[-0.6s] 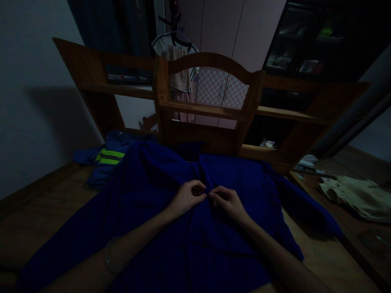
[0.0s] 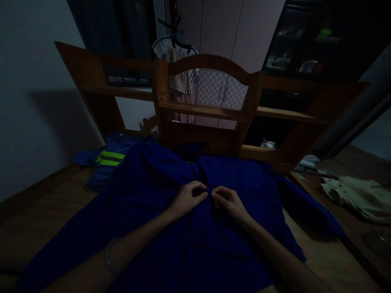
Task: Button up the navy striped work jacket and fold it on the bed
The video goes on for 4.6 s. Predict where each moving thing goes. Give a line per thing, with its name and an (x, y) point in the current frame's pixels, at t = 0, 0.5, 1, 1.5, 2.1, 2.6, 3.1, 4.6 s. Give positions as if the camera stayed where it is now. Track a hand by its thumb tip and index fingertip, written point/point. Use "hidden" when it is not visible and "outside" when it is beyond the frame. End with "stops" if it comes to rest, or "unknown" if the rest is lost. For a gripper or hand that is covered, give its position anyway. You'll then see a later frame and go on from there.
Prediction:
right hand: (213, 195)/(212, 197) (212, 197)/(212, 200) (214, 196)/(212, 199) (215, 197)/(213, 199) (213, 199)/(212, 200) (215, 197)/(212, 201) (214, 197)/(213, 201) (210, 203)/(212, 202)

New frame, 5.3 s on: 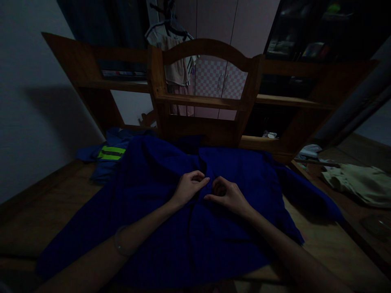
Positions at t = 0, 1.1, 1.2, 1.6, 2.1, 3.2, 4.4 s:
left hand: (210, 179)/(206, 181) (212, 181)/(209, 183) (212, 181)/(209, 183) (213, 182)/(208, 186) (213, 189)/(211, 190) (212, 188)/(211, 189) (213, 189)/(213, 187)
right hand: (207, 198)/(214, 189) (216, 190)/(217, 194) (217, 190)/(217, 193) (217, 191)/(219, 194) (216, 190)/(217, 194) (218, 192)/(219, 195) (220, 187)/(222, 193)

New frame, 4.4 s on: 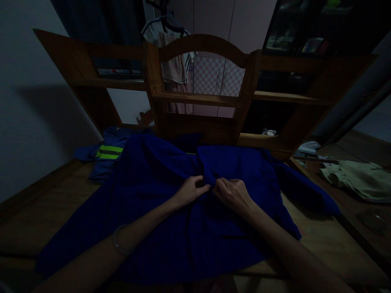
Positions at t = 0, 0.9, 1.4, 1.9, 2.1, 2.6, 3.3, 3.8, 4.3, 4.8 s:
navy striped work jacket: (197, 202) (197, 202) (196, 203) (187, 211) (184, 207) (184, 206) (177, 214) (183, 210) stops
left hand: (211, 186)/(211, 185) (211, 184)/(206, 189) (211, 181)/(202, 190) (201, 172)/(206, 191) (192, 209)/(195, 208) (177, 234)/(189, 225) (171, 259)/(193, 251) (189, 263)/(197, 258) (200, 251)/(206, 234) (207, 247)/(212, 247)
right hand: (218, 185)/(220, 190) (225, 180)/(221, 179) (218, 179)/(215, 166) (195, 238)/(196, 215) (205, 229)/(199, 215) (198, 236)/(196, 229) (242, 230)/(241, 220) (220, 269)/(216, 259) (223, 264)/(215, 256) (229, 261)/(220, 246)

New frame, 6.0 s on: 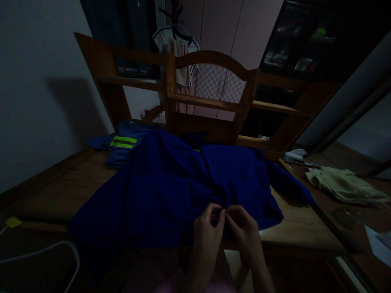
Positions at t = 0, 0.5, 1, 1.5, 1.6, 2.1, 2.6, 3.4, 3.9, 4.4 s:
left hand: (223, 211)/(222, 210) (218, 209)/(217, 208) (216, 209)/(214, 210) (219, 214)/(214, 204) (218, 214)/(214, 204) (220, 216)/(220, 208) (219, 217)/(223, 210) (218, 216)/(221, 213) stops

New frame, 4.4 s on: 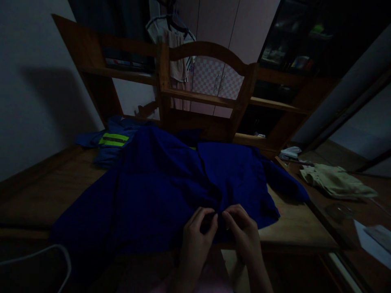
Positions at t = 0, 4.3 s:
navy striped work jacket: (189, 189) (211, 195)
left hand: (215, 217)/(216, 214) (211, 178)/(214, 178)

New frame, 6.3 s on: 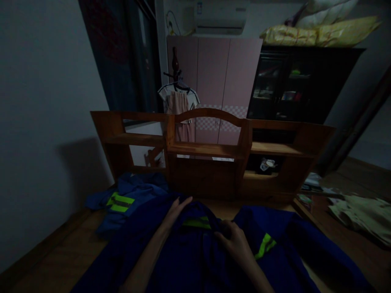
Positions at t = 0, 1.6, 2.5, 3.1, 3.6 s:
navy striped work jacket: (199, 256) (202, 258) (202, 262) (203, 266) (203, 269)
right hand: (220, 232)/(220, 225) (227, 223)/(227, 230) (230, 219)/(227, 220) (234, 215)/(228, 219) (238, 212)/(230, 217)

